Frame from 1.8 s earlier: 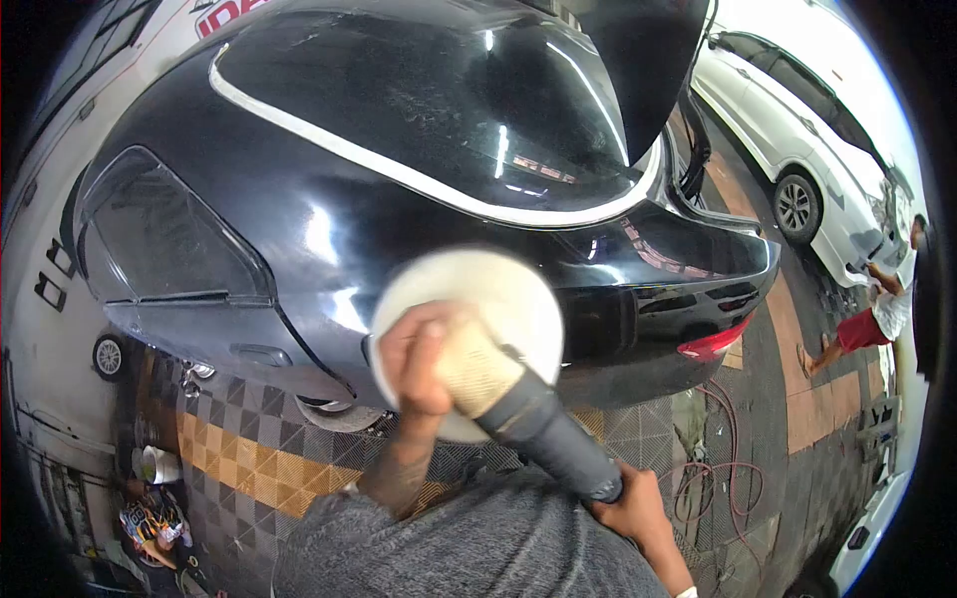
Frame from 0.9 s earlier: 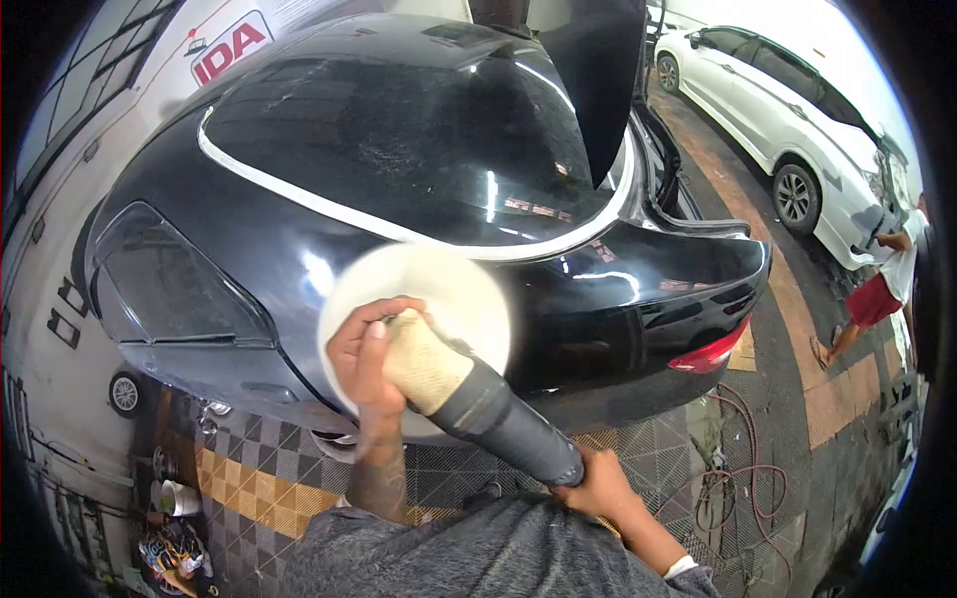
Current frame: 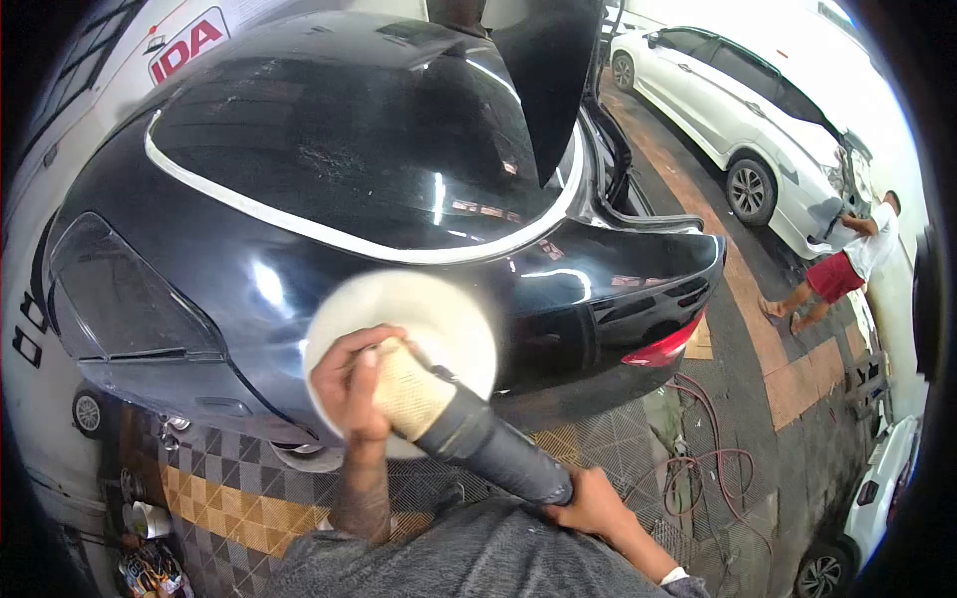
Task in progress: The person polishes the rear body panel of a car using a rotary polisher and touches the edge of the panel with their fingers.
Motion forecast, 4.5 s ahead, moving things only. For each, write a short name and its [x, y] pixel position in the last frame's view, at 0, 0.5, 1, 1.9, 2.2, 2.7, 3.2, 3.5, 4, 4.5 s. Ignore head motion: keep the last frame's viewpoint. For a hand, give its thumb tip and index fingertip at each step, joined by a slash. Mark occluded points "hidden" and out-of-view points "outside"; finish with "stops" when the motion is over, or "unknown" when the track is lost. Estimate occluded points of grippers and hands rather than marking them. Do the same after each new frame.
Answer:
rotary polisher with white pad: [429, 407] [583, 367] [592, 346] [654, 300] [599, 342] [532, 398] [623, 374] [502, 414] [489, 419] [610, 394]
left hand: [370, 357]/[385, 330] [564, 291]/[568, 281] [566, 277]/[559, 265] [633, 224]/[634, 220] [564, 277]/[565, 267] [482, 343]/[493, 324] [639, 309]/[636, 303] [460, 350]/[468, 333] [440, 361]/[449, 343] [606, 323]/[607, 314]
right hand: [546, 507]/[553, 475] [639, 492]/[659, 471] [676, 467]/[685, 454] [713, 438]/[720, 433] [684, 455]/[695, 443] [613, 498]/[617, 474] [638, 510]/[649, 504] [572, 522]/[584, 501] [571, 527]/[581, 503] [636, 527]/[649, 516]

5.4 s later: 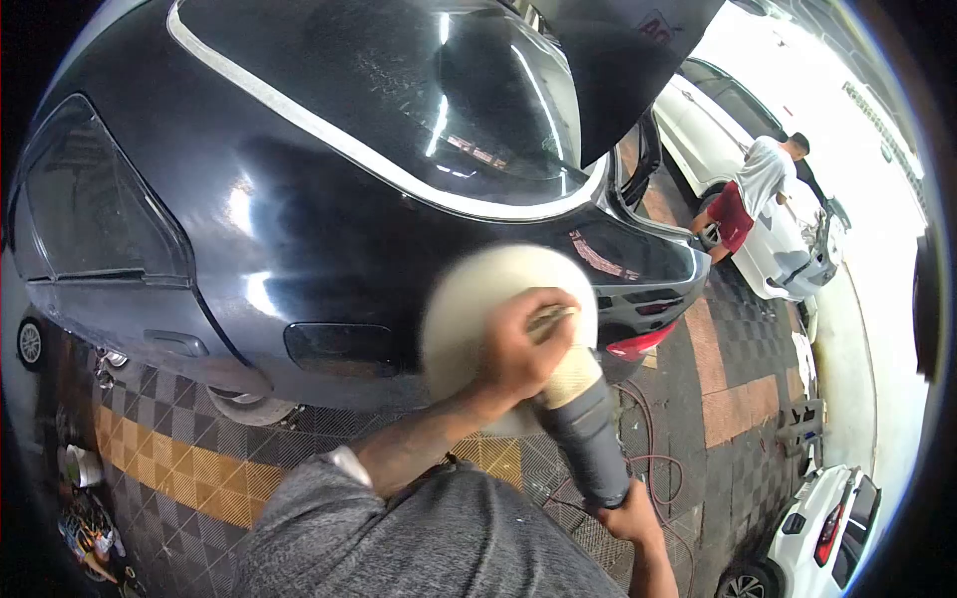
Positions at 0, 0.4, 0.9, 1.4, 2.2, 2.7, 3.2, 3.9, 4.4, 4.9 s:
rotary polisher with white pad: [564, 386] [559, 387] [510, 384] [607, 366] [583, 361] [559, 371] [497, 394] [528, 407] [368, 399] [462, 416]
left hand: [569, 319]/[574, 307] [573, 324]/[577, 311] [499, 314]/[507, 295] [628, 291]/[627, 283] [581, 285]/[587, 275] [560, 295]/[564, 282] [480, 330]/[490, 308] [573, 370]/[582, 352] [351, 367]/[362, 341] [486, 385]/[502, 369]
right hand: [591, 511]/[604, 496] [573, 512]/[589, 502] [563, 497]/[575, 480] [612, 496]/[621, 487] [617, 487]/[624, 474] [590, 500]/[599, 490] [550, 505]/[559, 485] [510, 495]/[522, 480] [422, 480]/[430, 461] [449, 501]/[465, 483]

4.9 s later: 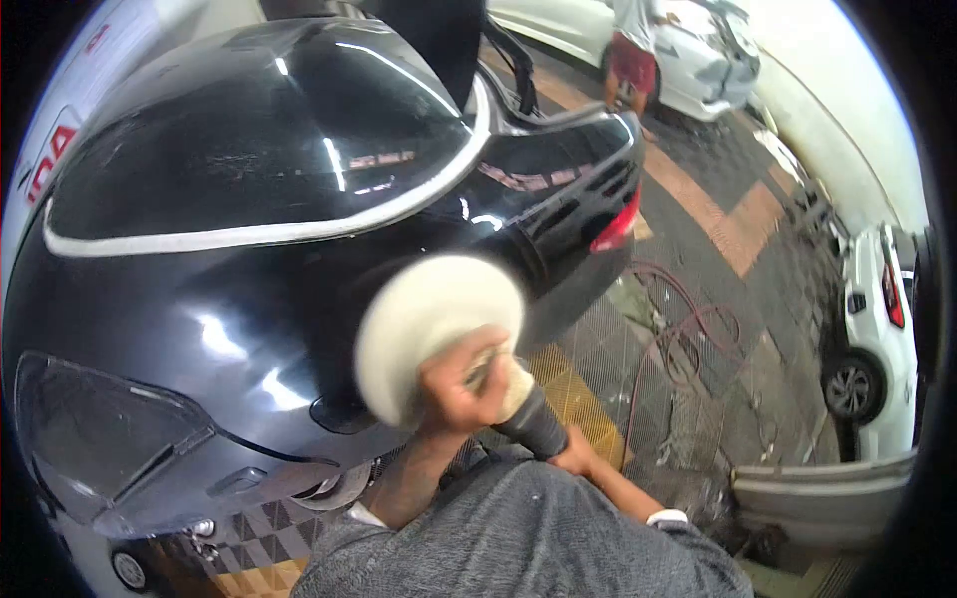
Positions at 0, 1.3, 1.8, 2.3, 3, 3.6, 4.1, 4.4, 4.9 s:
rotary polisher with white pad: [499, 389] [447, 360] [412, 385] [430, 365] [555, 259] [582, 194] [621, 170] [574, 179] [561, 233]
left hand: [493, 357]/[498, 335] [398, 311]/[401, 282] [358, 349]/[361, 316] [370, 335]/[368, 302] [499, 196]/[491, 193] [538, 127]/[527, 127] [579, 108]/[559, 88] [706, 308]/[681, 295] [689, 263]/[662, 238]
right hand: [540, 465]/[543, 440] [547, 451]/[546, 421] [538, 453]/[532, 424] [569, 417]/[548, 385] [686, 311]/[668, 331] [723, 277]/[698, 299] [737, 307]/[708, 297] [738, 302]/[710, 295] [740, 320]/[721, 314]

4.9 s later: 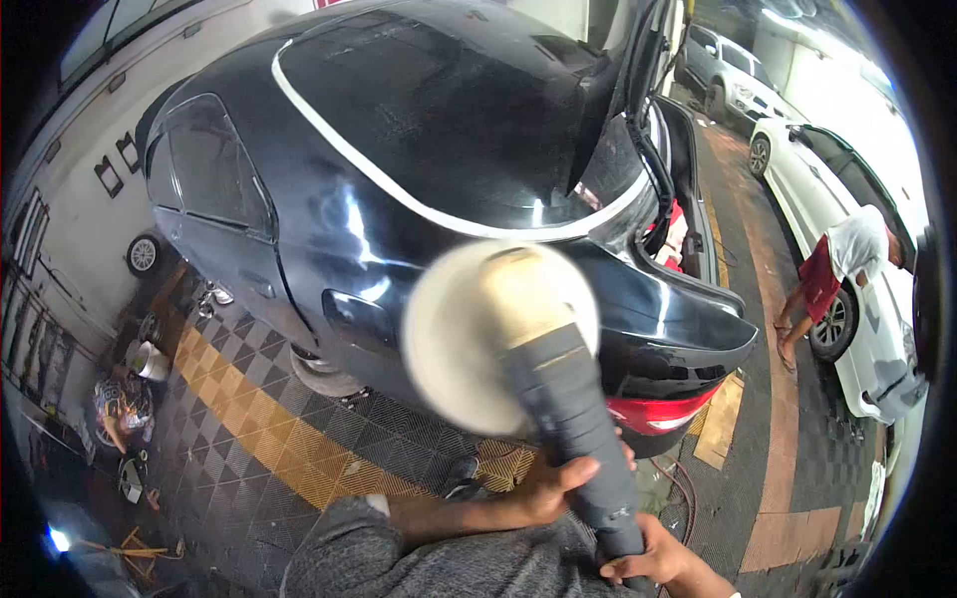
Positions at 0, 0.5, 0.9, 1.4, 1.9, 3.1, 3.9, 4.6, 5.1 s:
rotary polisher with white pad: [535, 341] [530, 339] [557, 340] [579, 332] [631, 313] [606, 298] [540, 341] [513, 339] [523, 361]
left hand: [591, 466]/[617, 433] [579, 468]/[605, 425] [606, 469]/[628, 429] [617, 461]/[637, 427] [677, 433]/[697, 416] [581, 419]/[639, 433] [490, 453]/[557, 453] [461, 454]/[523, 452] [469, 471]/[523, 456]
right hand: [602, 574]/[600, 551] [592, 571]/[590, 543] [664, 506]/[601, 531] [616, 534]/[610, 534] [663, 545]/[668, 525] [518, 559]/[547, 556] [456, 586]/[487, 577] [444, 569]/[464, 568] [443, 579]/[470, 566]

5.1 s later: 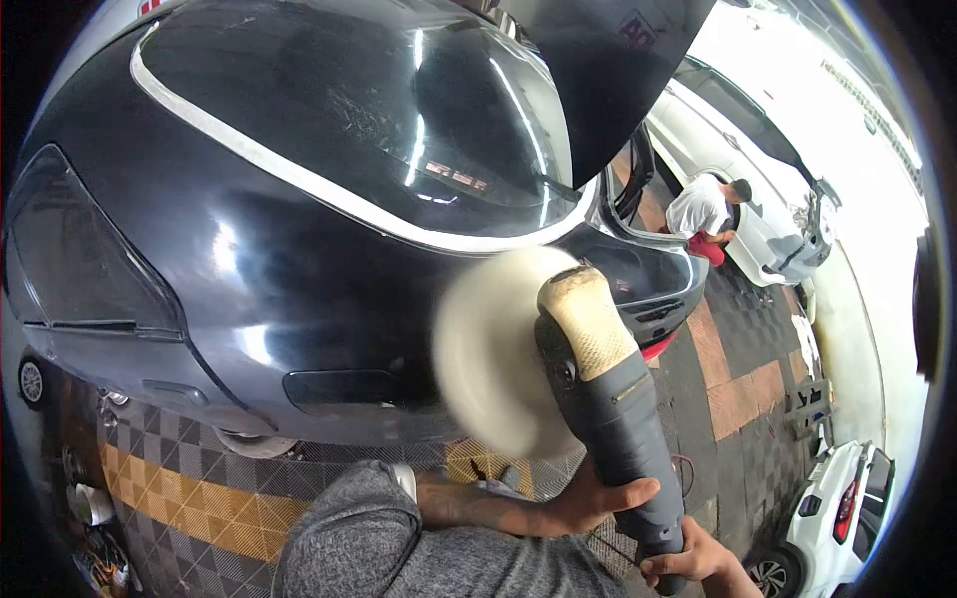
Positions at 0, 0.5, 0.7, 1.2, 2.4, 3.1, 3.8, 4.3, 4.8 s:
rotary polisher with white pad: [595, 369] [527, 380] [481, 383] [475, 395] [510, 411] [596, 403] [500, 420] [627, 385] [652, 352]
left hand: [652, 486]/[657, 448] [602, 503]/[608, 458] [565, 506]/[574, 455] [555, 510]/[561, 450] [571, 518]/[581, 466] [617, 503]/[627, 467] [570, 514]/[582, 463] [658, 481]/[668, 450] [689, 451]/[696, 438]
right hand: [643, 569]/[643, 547] [600, 567]/[596, 544] [580, 559]/[576, 543] [568, 560]/[557, 535] [571, 566]/[564, 545] [587, 566]/[583, 531] [581, 556]/[569, 533] [627, 544]/[623, 524] [665, 544]/[649, 520]

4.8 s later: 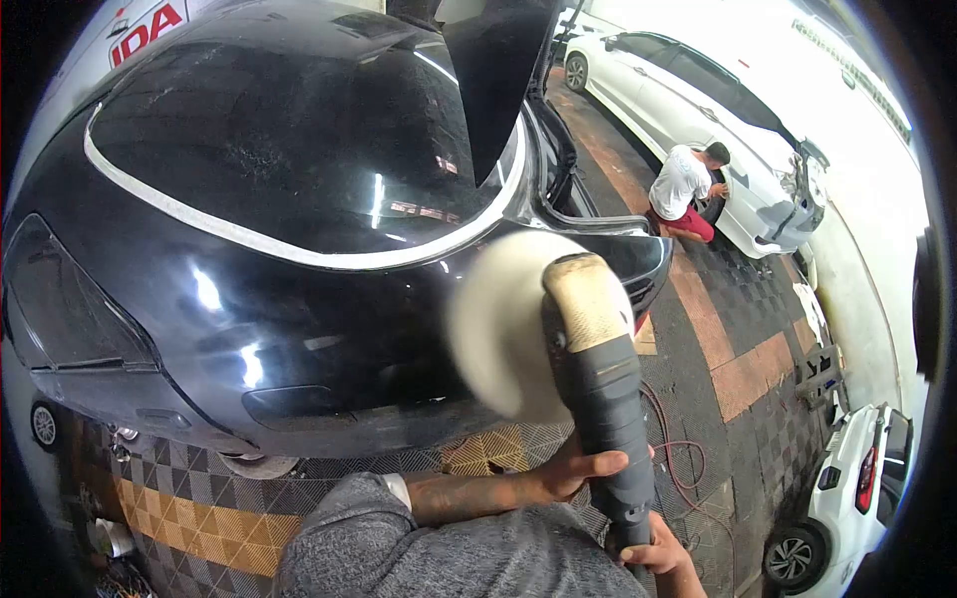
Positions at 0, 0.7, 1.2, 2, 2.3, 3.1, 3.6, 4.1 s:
rotary polisher with white pad: [588, 348] [619, 323] [565, 337] [546, 334] [570, 327] [543, 326] [622, 304] [604, 277]
left hand: [623, 461]/[645, 441] [638, 408]/[663, 407] [594, 436]/[634, 414] [586, 432]/[625, 411] [605, 428]/[640, 405] [588, 422]/[620, 394] [657, 387]/[676, 383] [645, 359]/[673, 362]
right hand: [621, 556]/[609, 529] [625, 542]/[615, 522] [610, 554]/[604, 516] [612, 542]/[604, 509] [623, 540]/[611, 508] [628, 522]/[607, 492] [658, 511]/[646, 490] [669, 499]/[657, 478]

